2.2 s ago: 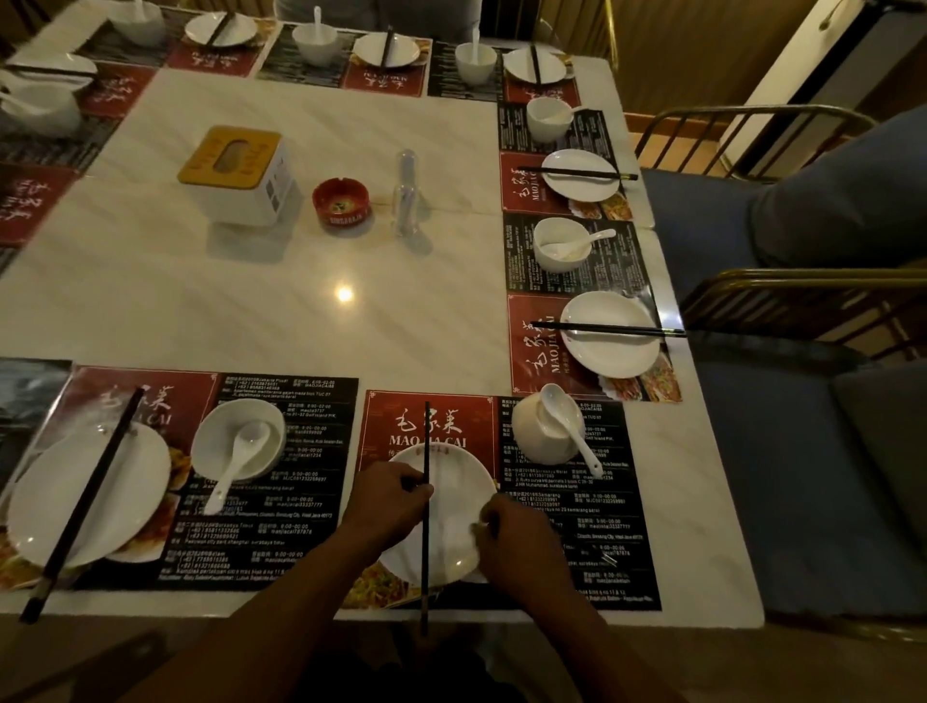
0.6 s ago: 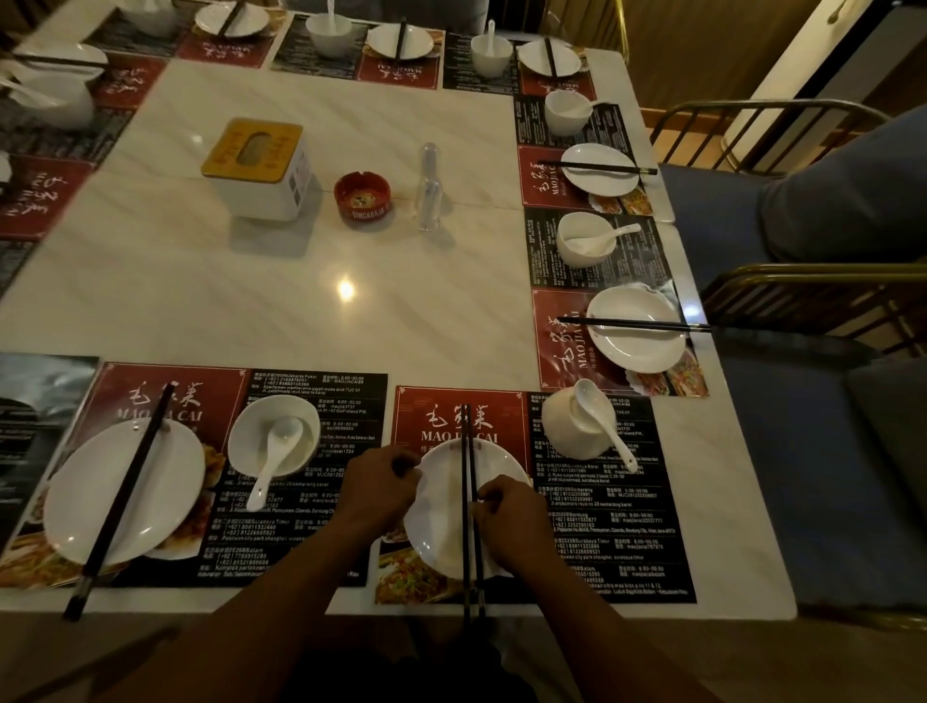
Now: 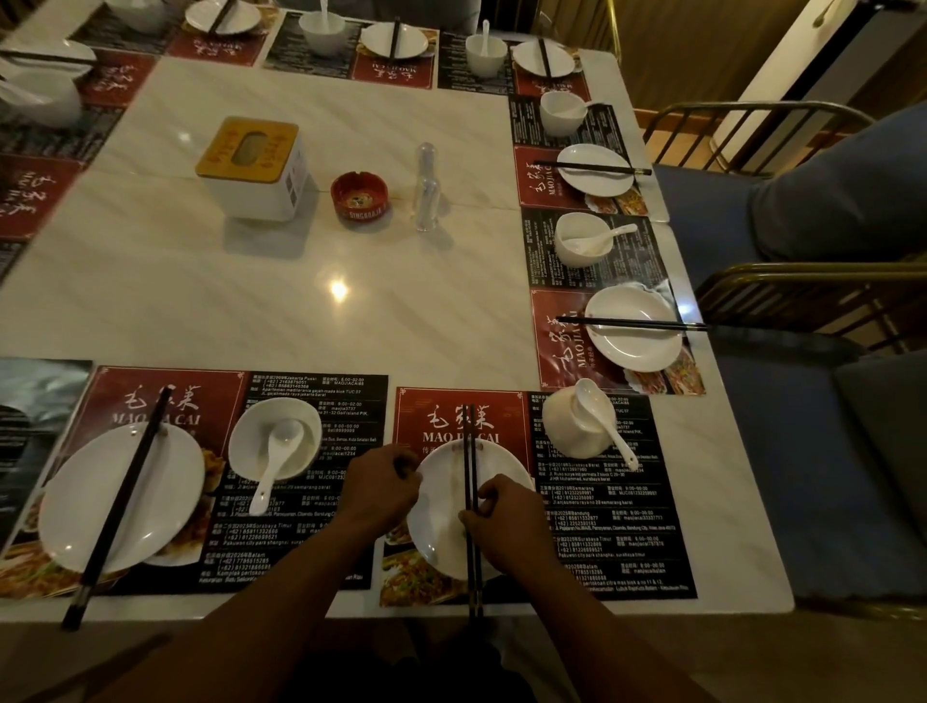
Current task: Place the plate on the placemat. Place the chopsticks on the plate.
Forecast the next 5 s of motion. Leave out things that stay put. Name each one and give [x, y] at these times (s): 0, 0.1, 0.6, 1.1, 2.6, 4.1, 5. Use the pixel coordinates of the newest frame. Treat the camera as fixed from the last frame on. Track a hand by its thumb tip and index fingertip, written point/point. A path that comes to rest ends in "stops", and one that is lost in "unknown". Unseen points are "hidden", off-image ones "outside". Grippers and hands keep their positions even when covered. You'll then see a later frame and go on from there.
white ceramic soup spoon: [605, 420] [605, 420] [605, 420] [605, 420] [605, 420] [601, 525] [609, 526]
small white bowl: [577, 423] [577, 423] [577, 423] [577, 423] [577, 423] [577, 423] [591, 407]
left hand: [419, 471]/[416, 456] [418, 472]/[416, 456] [415, 477]/[412, 460] [411, 488]/[409, 470] [410, 477]/[407, 462] [551, 446]/[547, 416] [578, 387]/[562, 381]
right hand: [462, 512]/[478, 493] [464, 511]/[477, 492] [465, 506]/[479, 492] [531, 507]/[534, 496] [545, 505]/[544, 504] [630, 517]/[621, 512] [608, 442]/[610, 375]

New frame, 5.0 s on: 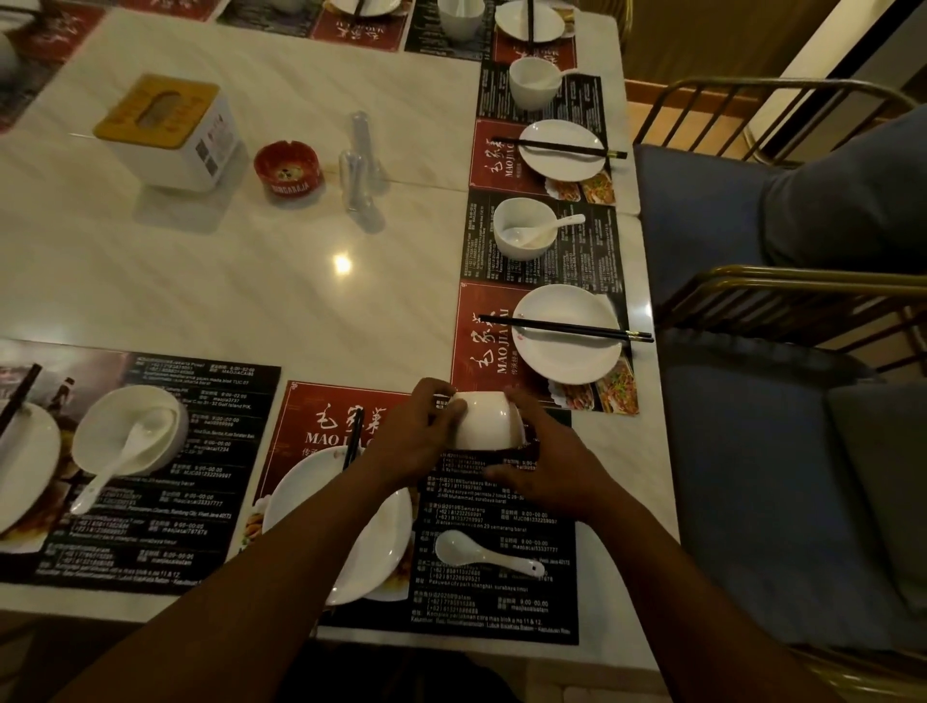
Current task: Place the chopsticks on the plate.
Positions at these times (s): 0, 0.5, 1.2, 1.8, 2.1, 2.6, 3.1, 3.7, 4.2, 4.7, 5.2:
white ceramic soup spoon: [487, 555] [487, 555] [487, 555] [479, 572] [484, 513] [473, 508] stops
small white bowl: [484, 422] [474, 467] [472, 480] stops
left hand: [462, 399]/[455, 390] [422, 443]/[443, 438] [414, 484]/[448, 450] [383, 474]/[409, 438] [374, 478]/[402, 438] [384, 475]/[405, 438] [408, 476]/[426, 442] [432, 492]/[446, 448] [372, 456]/[386, 422] [282, 519]/[301, 437] [286, 482]/[305, 453]
right hand: [488, 465]/[506, 388] [507, 453]/[501, 435] [509, 462]/[504, 445] [511, 583]/[508, 569] [494, 576]/[504, 563] [459, 535]/[484, 531] [513, 501]/[518, 508] [514, 491]/[514, 461] [545, 499]/[538, 468] [530, 535]/[543, 475] [533, 485]/[536, 474]

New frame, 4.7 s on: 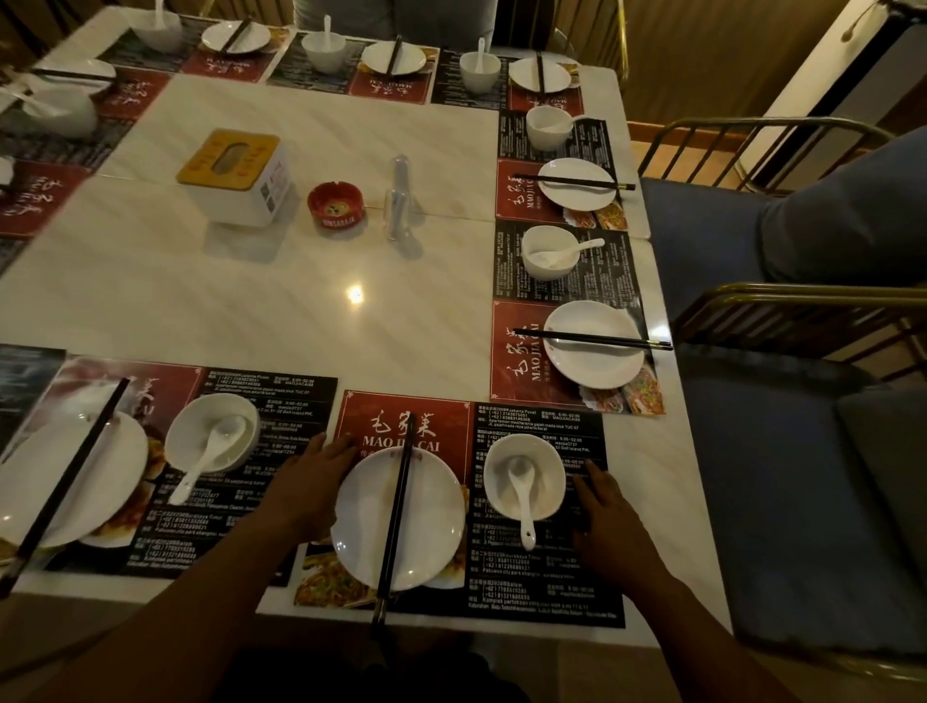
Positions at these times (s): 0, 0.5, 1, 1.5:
left hand: [342, 517]/[357, 441] [347, 481]/[362, 454] [346, 471]/[356, 464] [346, 471]/[352, 464]
right hand: [571, 528]/[579, 472] [575, 477]/[576, 469] [560, 480]/[559, 462] [558, 479]/[559, 460]

